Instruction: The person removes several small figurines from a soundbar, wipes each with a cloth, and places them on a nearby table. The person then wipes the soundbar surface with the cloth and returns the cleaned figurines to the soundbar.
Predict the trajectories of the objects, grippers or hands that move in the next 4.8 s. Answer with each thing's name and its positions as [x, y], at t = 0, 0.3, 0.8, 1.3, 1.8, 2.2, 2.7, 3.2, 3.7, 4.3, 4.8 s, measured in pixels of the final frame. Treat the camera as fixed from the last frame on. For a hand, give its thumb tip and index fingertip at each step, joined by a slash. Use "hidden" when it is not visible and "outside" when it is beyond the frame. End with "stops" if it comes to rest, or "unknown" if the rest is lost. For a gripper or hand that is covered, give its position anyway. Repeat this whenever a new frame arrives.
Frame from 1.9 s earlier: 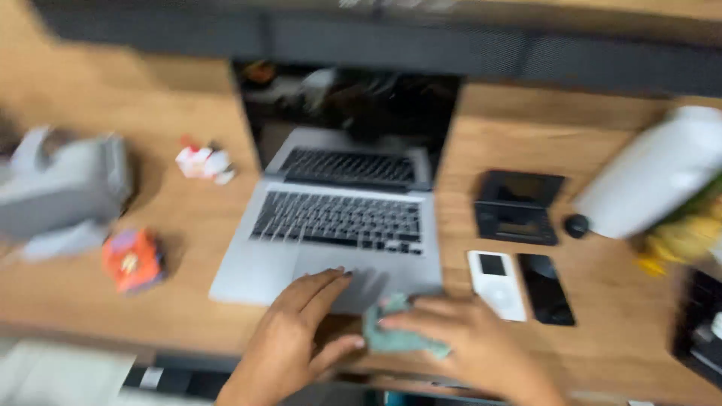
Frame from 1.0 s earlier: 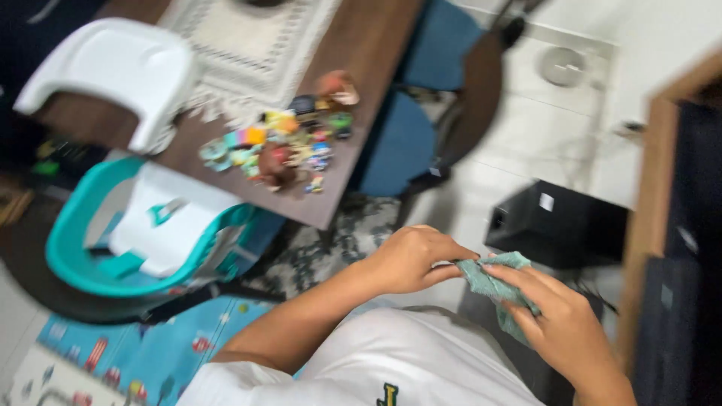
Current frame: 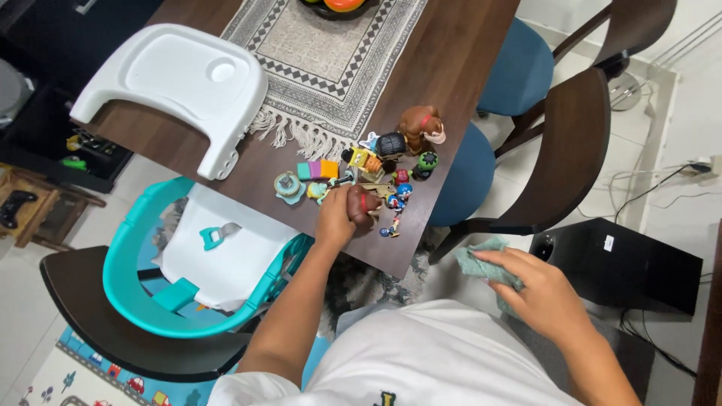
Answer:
green cleaning cloth: [485, 266] [488, 248] [503, 271] [592, 391] outside outside outside outside outside outside outside
Donkey Kong figurine with red tie: [361, 205] [371, 189] [518, 210] [642, 342] outside outside outside outside outside outside outside
left hand: [356, 222]/[352, 188] [383, 206]/[370, 191] [498, 202]/[492, 209] [560, 301]/[584, 329] outside outside outside outside outside outside outside
right hand: [493, 286]/[476, 256] [488, 262]/[482, 233] [510, 291]/[502, 267] [566, 364]/[609, 351] outside outside outside outside outside outside outside

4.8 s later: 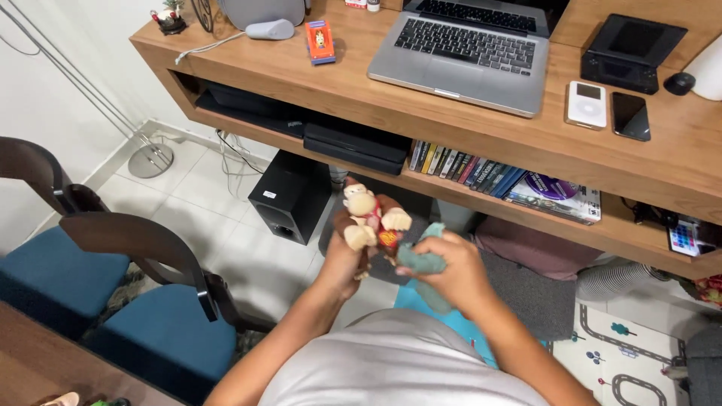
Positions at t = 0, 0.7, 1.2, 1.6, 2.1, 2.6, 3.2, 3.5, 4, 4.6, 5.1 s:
green cleaning cloth: [423, 262] [440, 222] [437, 243] [425, 214] [423, 241] [434, 242] [435, 240] [420, 220] [412, 217] [405, 207] [379, 238]
Donkey Kong figurine with red tie: [371, 222] [394, 248] [370, 229] [395, 258] [373, 221] [359, 223] [376, 251] [373, 231] [361, 215] [359, 211] [356, 199]
left hand: [377, 205]/[378, 207] [405, 255]/[402, 252] [383, 245]/[383, 230] [399, 255]/[393, 226] [350, 229]/[355, 188] [336, 213]/[346, 185] [369, 223]/[374, 212] [356, 207]/[371, 210] [337, 196]/[369, 201] [343, 205]/[365, 224] [343, 202]/[364, 197]
right hand: [400, 266]/[415, 250] [418, 228]/[414, 213] [423, 257]/[419, 246] [400, 243]/[400, 219] [405, 251]/[402, 234] [415, 246]/[410, 236] [433, 229]/[411, 218] [404, 215]/[408, 204] [379, 233]/[404, 194] [393, 229]/[388, 199] [399, 236]/[387, 228]

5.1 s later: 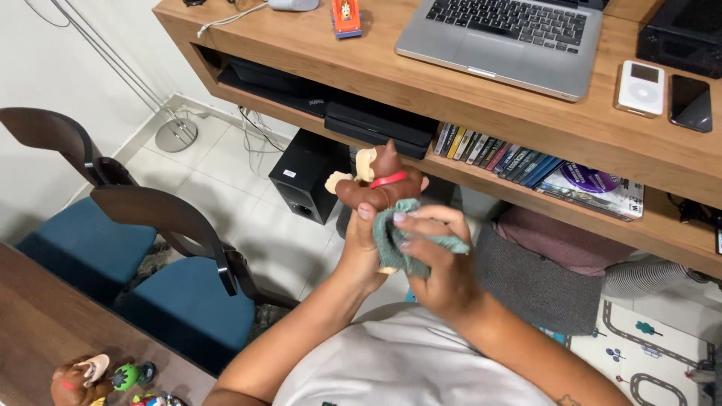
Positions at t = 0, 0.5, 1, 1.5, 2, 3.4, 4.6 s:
green cleaning cloth: [404, 237] [408, 256] [362, 224] [441, 93] [438, 1] outside outside
Donkey Kong figurine with red tie: [379, 188] [335, 182] [327, 150] [399, 50] outside outside outside
left hand: [366, 191]/[388, 185] [322, 193]/[343, 187] [311, 164]/[314, 135] [405, 43]/[403, 34] outside outside outside
right hand: [424, 232]/[412, 223] [392, 248]/[397, 234] [346, 209]/[370, 163] [430, 78]/[433, 51] [418, 29]/outside outside outside

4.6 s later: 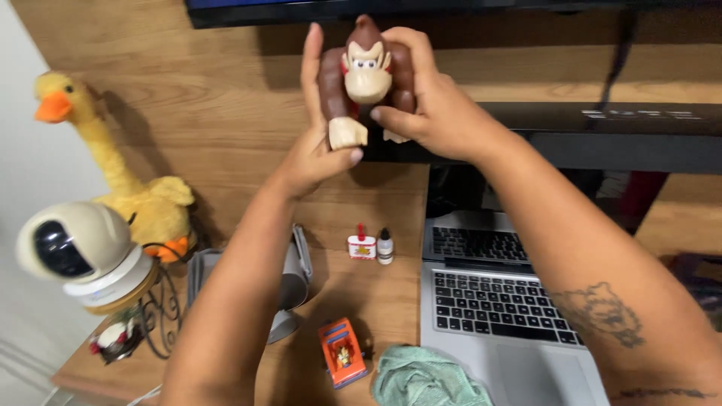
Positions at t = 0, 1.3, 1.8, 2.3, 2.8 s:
Donkey Kong figurine with red tie: [365, 85] [351, 78] stops
left hand: [367, 149]/[311, 34] [336, 88]/[316, 41] [331, 101]/[327, 79] [323, 109]/[325, 99] [328, 105]/[328, 104]
right hand: [377, 116]/[385, 42] [361, 95]/[381, 66] [376, 101]/[381, 82] [382, 107]/[378, 79] [379, 89]/[380, 86]

